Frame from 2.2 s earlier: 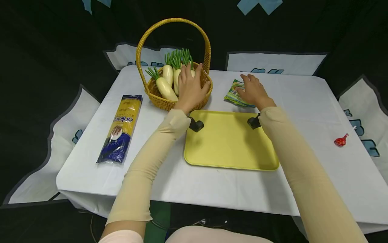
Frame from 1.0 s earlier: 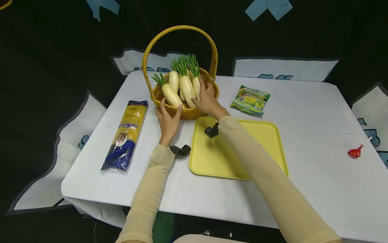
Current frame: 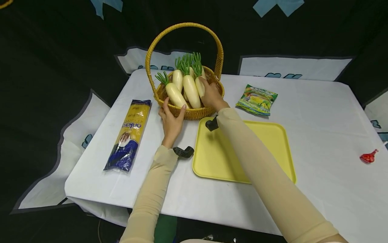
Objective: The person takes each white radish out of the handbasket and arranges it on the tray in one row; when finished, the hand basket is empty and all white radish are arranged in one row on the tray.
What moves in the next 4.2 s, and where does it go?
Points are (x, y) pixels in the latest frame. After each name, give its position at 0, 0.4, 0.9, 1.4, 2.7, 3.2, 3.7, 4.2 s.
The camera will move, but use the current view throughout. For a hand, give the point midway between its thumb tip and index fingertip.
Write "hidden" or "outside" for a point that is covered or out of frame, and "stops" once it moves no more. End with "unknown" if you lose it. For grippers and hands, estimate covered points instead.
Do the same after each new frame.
white radish with green leaves: (201, 87) (198, 89) (197, 89) (199, 90) (213, 118) (207, 150) (202, 148) (201, 148)
right hand: (197, 87) (195, 90) (195, 89) (194, 87) (215, 109) (207, 141) (205, 139) (205, 124)

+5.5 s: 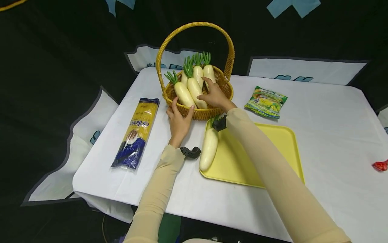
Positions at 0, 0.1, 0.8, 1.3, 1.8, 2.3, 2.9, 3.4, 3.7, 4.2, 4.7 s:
white radish with green leaves: (196, 92) (196, 92) (196, 92) (196, 92) (196, 91) (199, 89) (206, 79) (217, 103) (225, 124) (225, 150) (224, 151)
right hand: (195, 87) (194, 88) (193, 93) (193, 93) (194, 93) (196, 88) (205, 79) (217, 102) (225, 124) (225, 149) (223, 153)

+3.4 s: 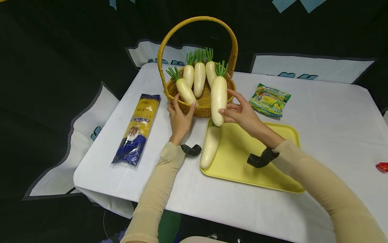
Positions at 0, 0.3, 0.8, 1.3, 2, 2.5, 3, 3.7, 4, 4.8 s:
white radish with green leaves: (219, 101) (227, 122) (226, 149) (225, 150) stops
right hand: (219, 100) (227, 122) (226, 148) (225, 151) (223, 133) (216, 112) (202, 93) (189, 90) (188, 92) (185, 95)

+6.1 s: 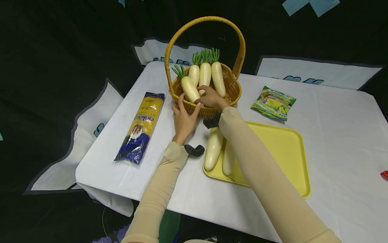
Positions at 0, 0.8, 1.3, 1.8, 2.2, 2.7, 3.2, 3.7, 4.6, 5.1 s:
white radish with green leaves: (190, 89) (198, 81) (218, 81) (245, 108) (250, 139) (249, 155) (246, 156) stops
right hand: (191, 95) (198, 84) (216, 84) (241, 111) (247, 141) (246, 153) (246, 152) (240, 137) (229, 79) (215, 69)

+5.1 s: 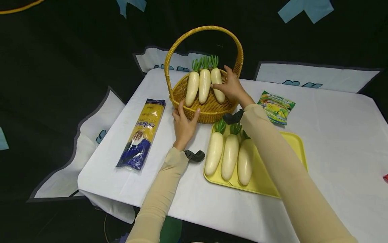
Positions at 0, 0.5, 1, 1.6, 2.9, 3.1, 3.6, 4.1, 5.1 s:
white radish with green leaves: (218, 85) (218, 85) (217, 83) (217, 83) (216, 84) (216, 86) (213, 86) (221, 88) (270, 140)
right hand: (214, 75) (214, 84) (214, 88) (215, 87) (213, 87) (212, 86) (211, 85) (221, 90) (271, 142)

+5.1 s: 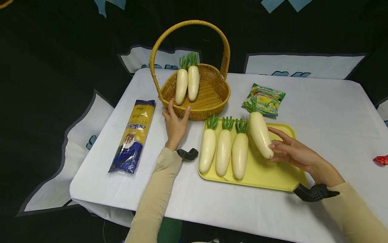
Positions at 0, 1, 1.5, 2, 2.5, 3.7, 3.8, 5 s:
white radish with green leaves: (260, 134) (254, 163) stops
right hand: (263, 136) (258, 157) (254, 148) (242, 133) (225, 107) (200, 79) (199, 78) (195, 82)

